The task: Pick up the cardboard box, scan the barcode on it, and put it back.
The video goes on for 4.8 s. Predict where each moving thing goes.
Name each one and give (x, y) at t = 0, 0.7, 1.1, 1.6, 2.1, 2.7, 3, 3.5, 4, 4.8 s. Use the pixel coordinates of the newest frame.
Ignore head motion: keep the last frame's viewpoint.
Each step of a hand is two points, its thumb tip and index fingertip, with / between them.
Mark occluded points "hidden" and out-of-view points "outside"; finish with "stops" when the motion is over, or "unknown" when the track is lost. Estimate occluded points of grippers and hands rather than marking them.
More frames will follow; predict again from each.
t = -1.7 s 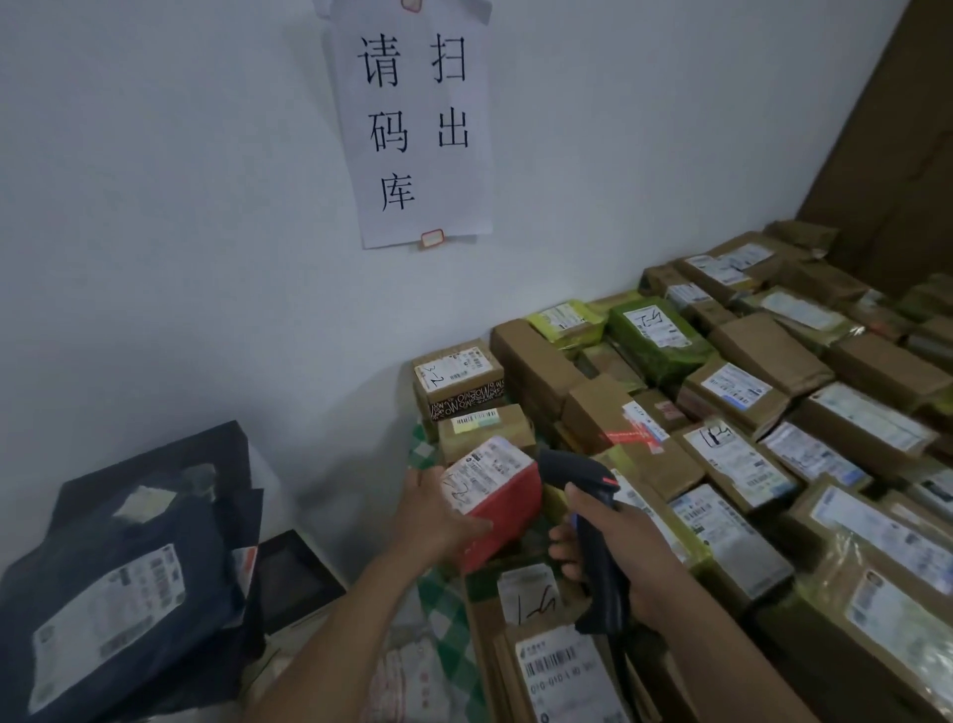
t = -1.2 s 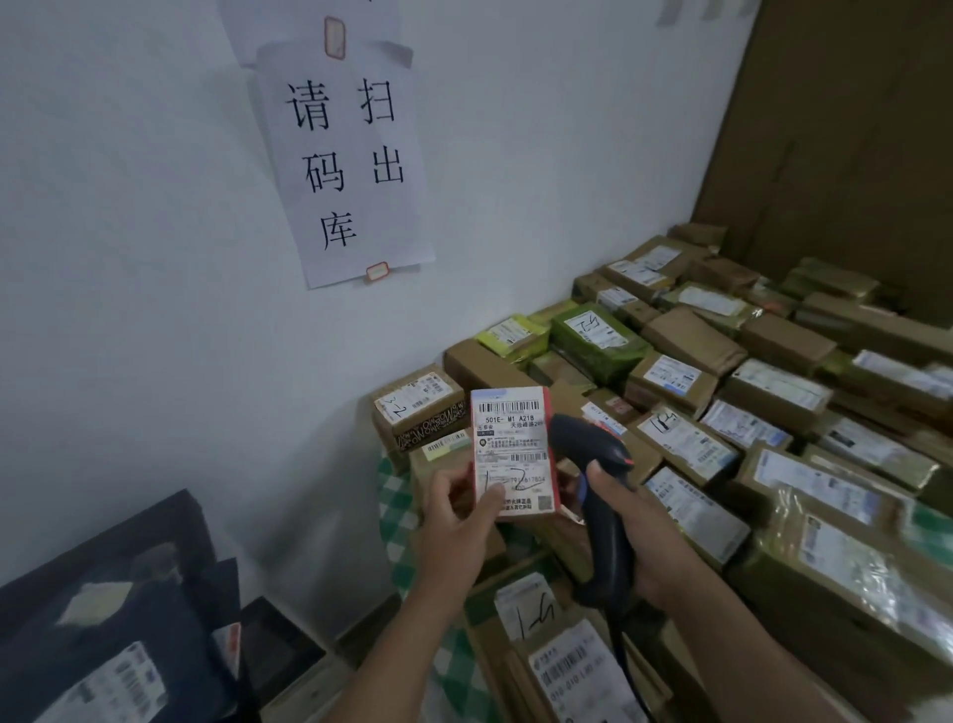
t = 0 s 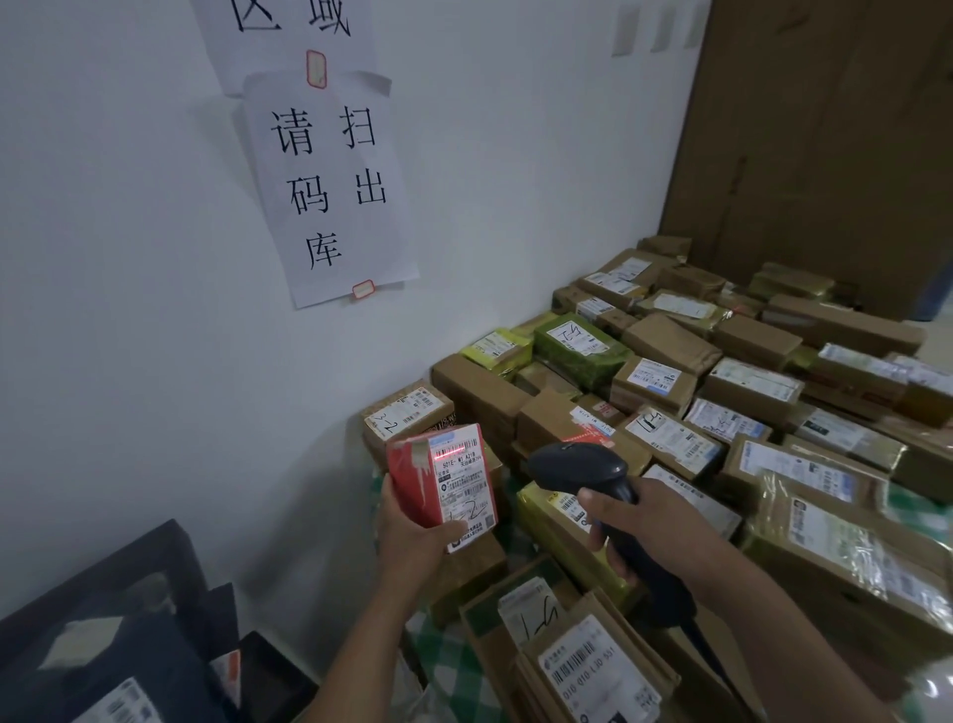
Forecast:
black barcode scanner: (610, 504) (687, 492) (600, 496) (571, 499) (581, 483) (579, 484) (579, 490) (568, 549) (570, 554) (596, 524)
red box: (444, 484) (594, 466) (565, 441) stops
small taped cardboard box with 010 label: (471, 571) (471, 571) (471, 571) (456, 541) (463, 503) (493, 519) (480, 513) (411, 527) (419, 526) (461, 545)
left hand: (472, 521)/(401, 467) (579, 459)/(568, 465) (482, 500)/(476, 495) (477, 583)/(436, 531) (473, 544)/(435, 495) (481, 544)/(430, 478) (458, 518)/(411, 485) (383, 485)/(353, 464) (386, 483)/(360, 464) (458, 570)/(415, 528)
right hand: (576, 492)/(594, 538) (658, 470)/(652, 503) (574, 501)/(581, 524) (546, 511)/(566, 529) (559, 492)/(574, 517) (551, 494)/(559, 496) (555, 506)/(568, 510) (555, 579)/(564, 569) (559, 580)/(564, 575) (576, 542)/(599, 564)

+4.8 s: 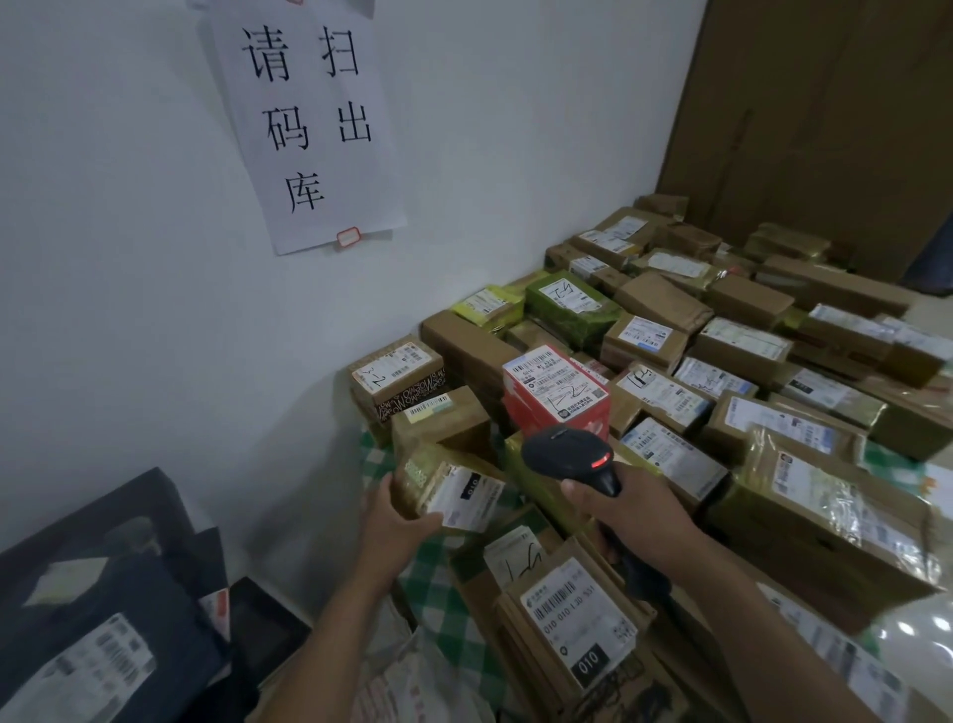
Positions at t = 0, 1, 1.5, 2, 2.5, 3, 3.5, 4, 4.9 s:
black barcode scanner: (584, 470) (585, 487) (614, 475) (654, 429) (640, 445) (587, 463) (567, 464) (555, 449) (587, 425)
red box: (555, 395) (555, 395) (555, 395) (568, 409) (523, 437) (489, 498) (463, 474) (474, 485) (475, 494)
small taped cardboard box with 010 label: (448, 489) (451, 501) (491, 492) (484, 496) (484, 496) hidden hidden hidden hidden
cardboard box with narrow barcode sticker: (441, 423) (441, 423) (441, 423) (441, 423) (441, 423) (441, 423) (441, 423) (441, 423) (463, 368)
left hand: (445, 516)/(404, 477) (454, 540)/(424, 484) (500, 459)/(483, 427) (565, 400)/(514, 363) (469, 397)/(485, 426) (471, 490)/(445, 463) (458, 475)/(427, 451) (441, 466)/(448, 468) (461, 418)/(416, 359)
right hand: (563, 487)/(584, 508) (566, 505)/(585, 527) (590, 491)/(604, 512) (634, 403)/(626, 414) (628, 422)/(607, 423) (570, 445)/(561, 456) (546, 463)/(545, 477) (537, 460)/(540, 469) (566, 439)/(565, 438)

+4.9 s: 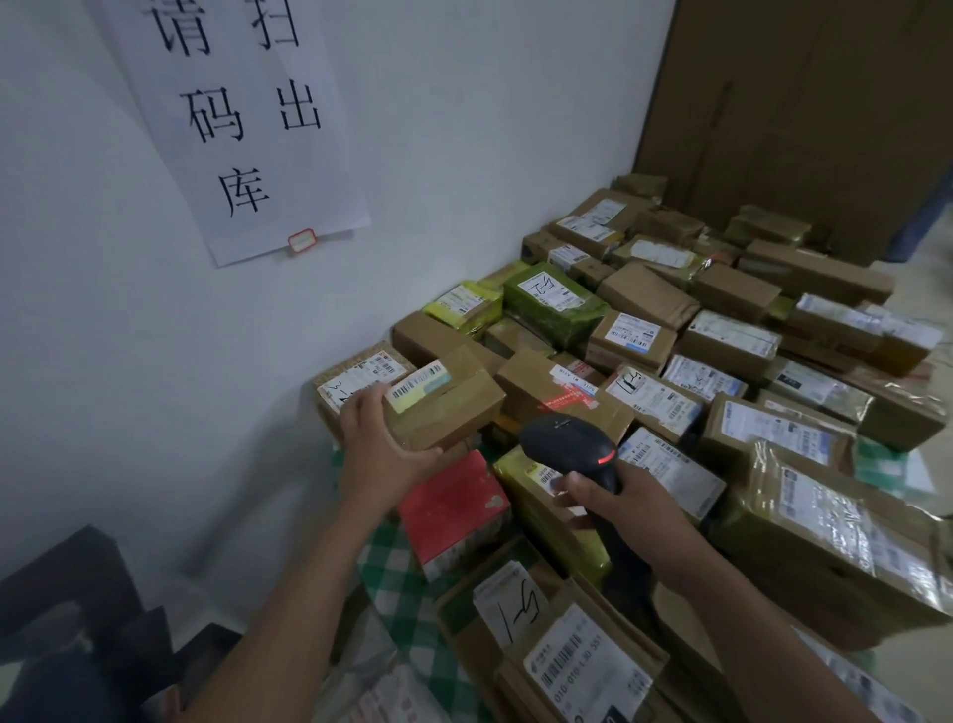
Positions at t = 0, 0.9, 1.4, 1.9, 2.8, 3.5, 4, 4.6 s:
black barcode scanner: (584, 459) (649, 486) (633, 508) (647, 493) (501, 393) (470, 407) (553, 437) (652, 459)
cardboard box with narrow barcode sticker: (442, 400) (445, 454) (434, 481) (464, 462) hidden (590, 437) stops
creased brown cardboard box: hidden hidden hidden hidden (421, 448) (408, 446) (421, 451) (481, 481)
left hand: (443, 449)/(387, 384) (456, 497)/(392, 448) (445, 521)/(383, 469) (471, 499)/(414, 453) (385, 441)/(374, 428) (402, 479)/(371, 422) (396, 481)/(356, 419) (465, 530)/(361, 416)
right hand: (562, 478)/(560, 473) (628, 501)/(634, 531) (612, 529)/(632, 560) (622, 510)/(633, 544) (476, 392)/(489, 425) (446, 422)/(468, 449) (532, 428)/(518, 428) (628, 447)/(596, 447)

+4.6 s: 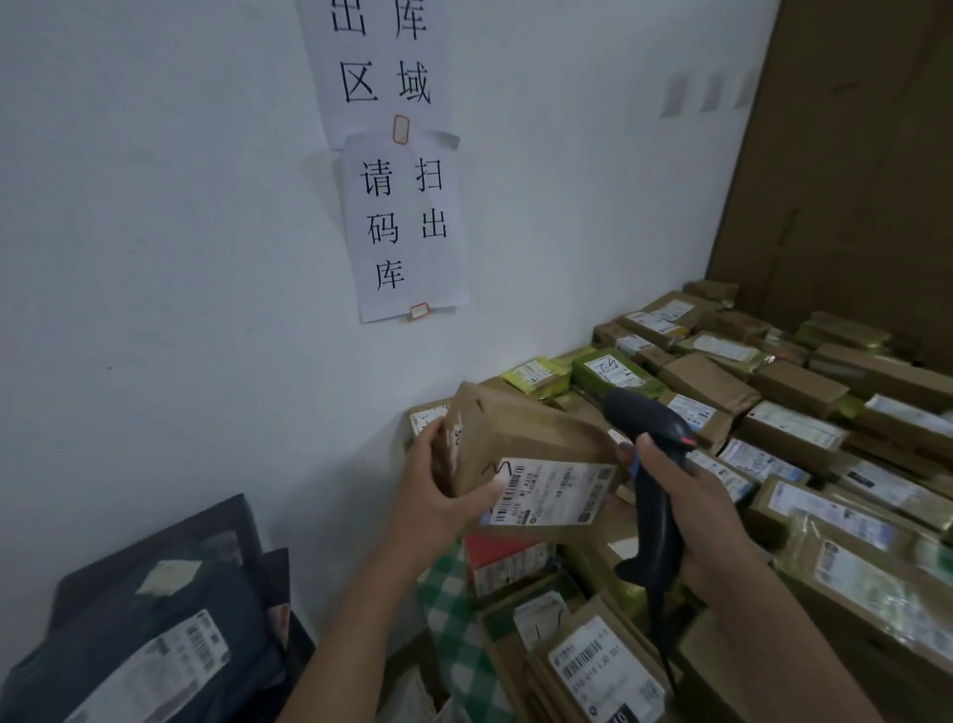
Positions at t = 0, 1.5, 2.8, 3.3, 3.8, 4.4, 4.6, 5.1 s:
black barcode scanner: (655, 462) (547, 537) (564, 482) (534, 468) (551, 446) (579, 454) (605, 457) (674, 466)
creased brown cardboard box: (529, 464) (424, 525) (430, 479) (424, 446) (430, 427) (474, 462) (481, 452) (511, 432)
left hand: (513, 488)/(453, 412) (408, 483)/(369, 478) (414, 542)/(389, 447) (385, 449)/(397, 448) (426, 468)/(391, 448) (470, 503)/(462, 494) (468, 480)/(456, 464) (616, 524)/(580, 450)
right hand: (633, 445)/(617, 456) (535, 573)/(547, 561) (555, 465)/(547, 475) (520, 450)/(526, 459) (531, 442)/(534, 465) (558, 457)/(563, 482) (583, 456)/(588, 481) (649, 453)/(650, 491)

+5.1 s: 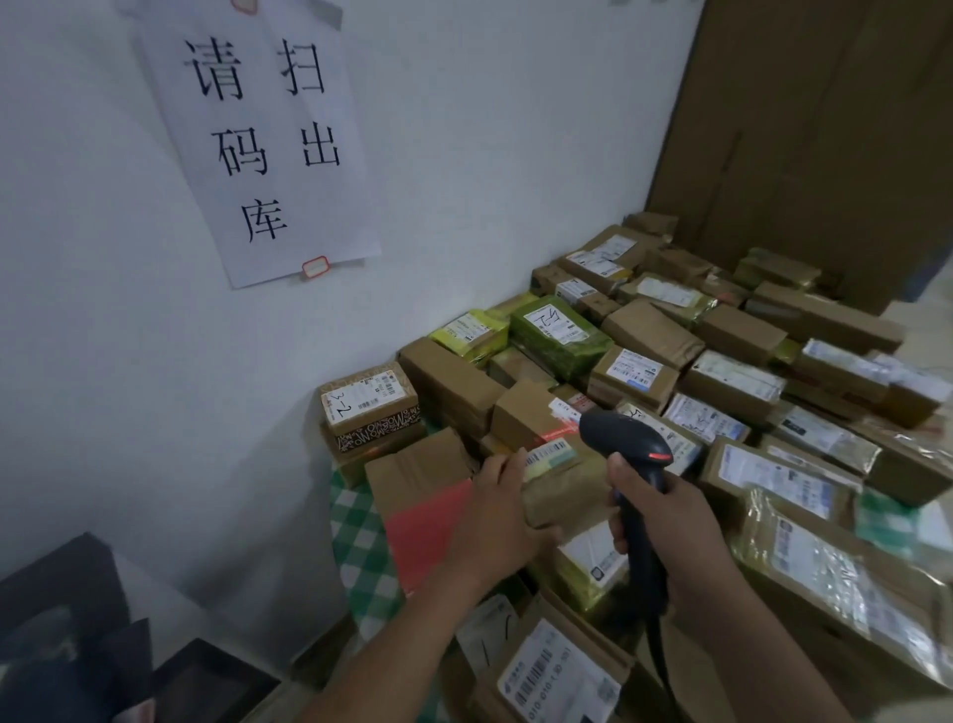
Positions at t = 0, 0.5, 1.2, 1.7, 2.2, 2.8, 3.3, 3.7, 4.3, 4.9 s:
black barcode scanner: (636, 470) (522, 434) (448, 418) (456, 420) (530, 425) (630, 506) (652, 533) (654, 547) (616, 492) (576, 406)
cardboard box with narrow barcode sticker: (563, 480) (403, 426) (388, 439) stops
printed cardboard box marked 3-2: (369, 407) (369, 407) (369, 407) (369, 402) (431, 379) (499, 456) (393, 477) (398, 480) (415, 484) (498, 422)
left hand: (566, 528)/(524, 440) (406, 467)/(354, 416) (374, 412)/(354, 384) (366, 428)/(330, 375) (451, 425)/(360, 360) (497, 548)/(434, 440) (417, 555)/(349, 486) (428, 558)/(339, 483) (385, 509)/(354, 482) (453, 405)/(447, 406)
right hand: (608, 457)/(607, 497) (500, 437)/(512, 469) (431, 430)/(439, 441) (442, 426)/(450, 448) (511, 419)/(513, 410) (612, 501)/(591, 471) (621, 540)/(616, 550) (629, 565)/(608, 551) (587, 508)/(581, 508) (547, 401)/(550, 424)

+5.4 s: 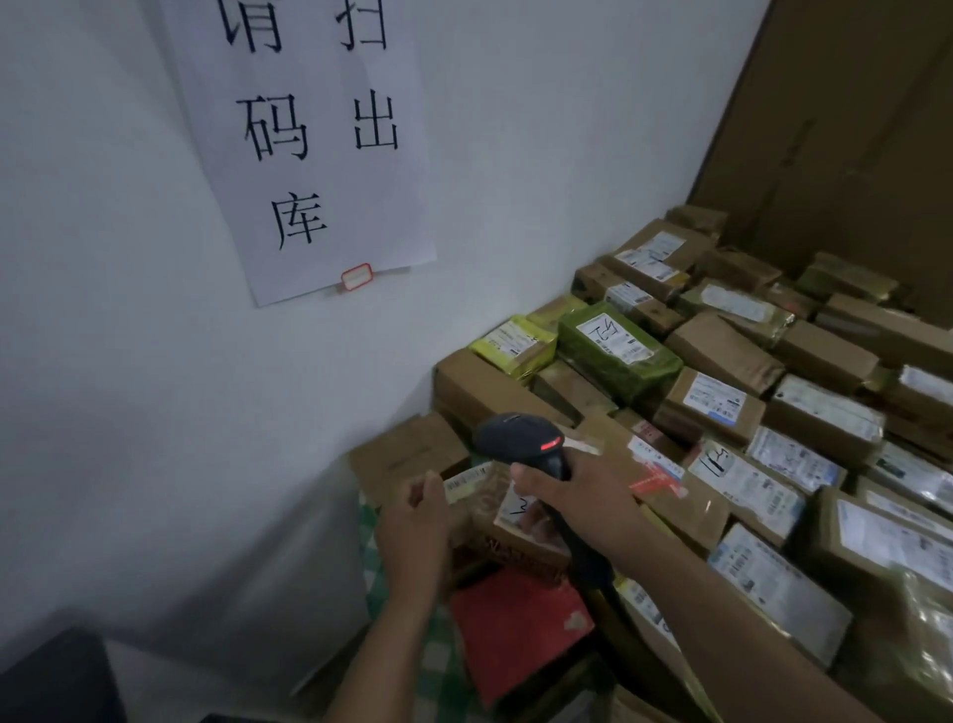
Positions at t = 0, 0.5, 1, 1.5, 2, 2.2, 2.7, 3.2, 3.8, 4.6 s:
black barcode scanner: (533, 452) (538, 446) (547, 450) (735, 537) outside outside outside outside outside (588, 515)
taped cardboard box marked 3-1: (407, 456) (418, 457) (383, 431) (564, 451) (667, 623) (565, 615) (481, 601) (502, 602) (632, 658) (326, 490)
left hand: (431, 476)/(444, 488) (414, 501)/(380, 436) (413, 479)/(347, 427) (552, 540)/(515, 487) outside/(557, 609) outside/(485, 636) outside/(415, 637) outside/(429, 631) outside/(540, 652) (381, 532)/(281, 473)
right hand: (512, 467)/(521, 478) (520, 455)/(525, 473) (524, 461)/(534, 481) (759, 554)/(664, 490) outside outside outside outside outside/(772, 661) (556, 514)/(552, 522)

